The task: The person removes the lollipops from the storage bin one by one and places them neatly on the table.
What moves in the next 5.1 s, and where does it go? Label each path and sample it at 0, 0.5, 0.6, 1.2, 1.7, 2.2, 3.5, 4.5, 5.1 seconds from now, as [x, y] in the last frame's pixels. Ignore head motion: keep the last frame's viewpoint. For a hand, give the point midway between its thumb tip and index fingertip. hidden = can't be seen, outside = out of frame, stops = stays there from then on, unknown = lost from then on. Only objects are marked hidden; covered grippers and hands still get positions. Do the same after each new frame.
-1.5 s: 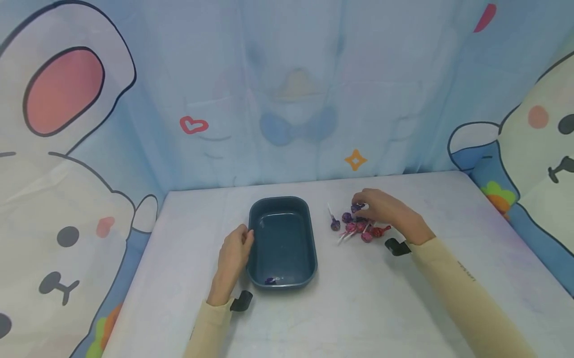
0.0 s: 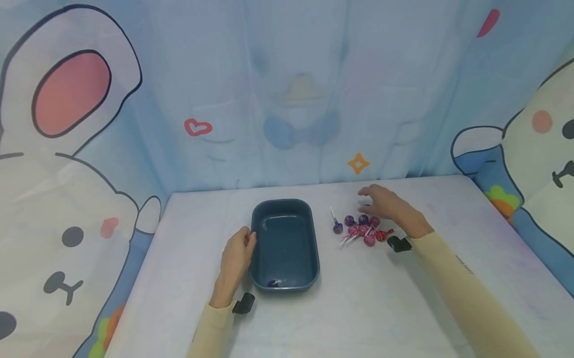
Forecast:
purple lollipop: [273, 283] [273, 283] [273, 283] [273, 283] [273, 283] [273, 283] [272, 280] [275, 265] [292, 237]
right hand: [373, 202] [361, 201] [359, 201] [334, 205] [317, 216] [302, 232] [287, 280] [289, 266] [306, 239]

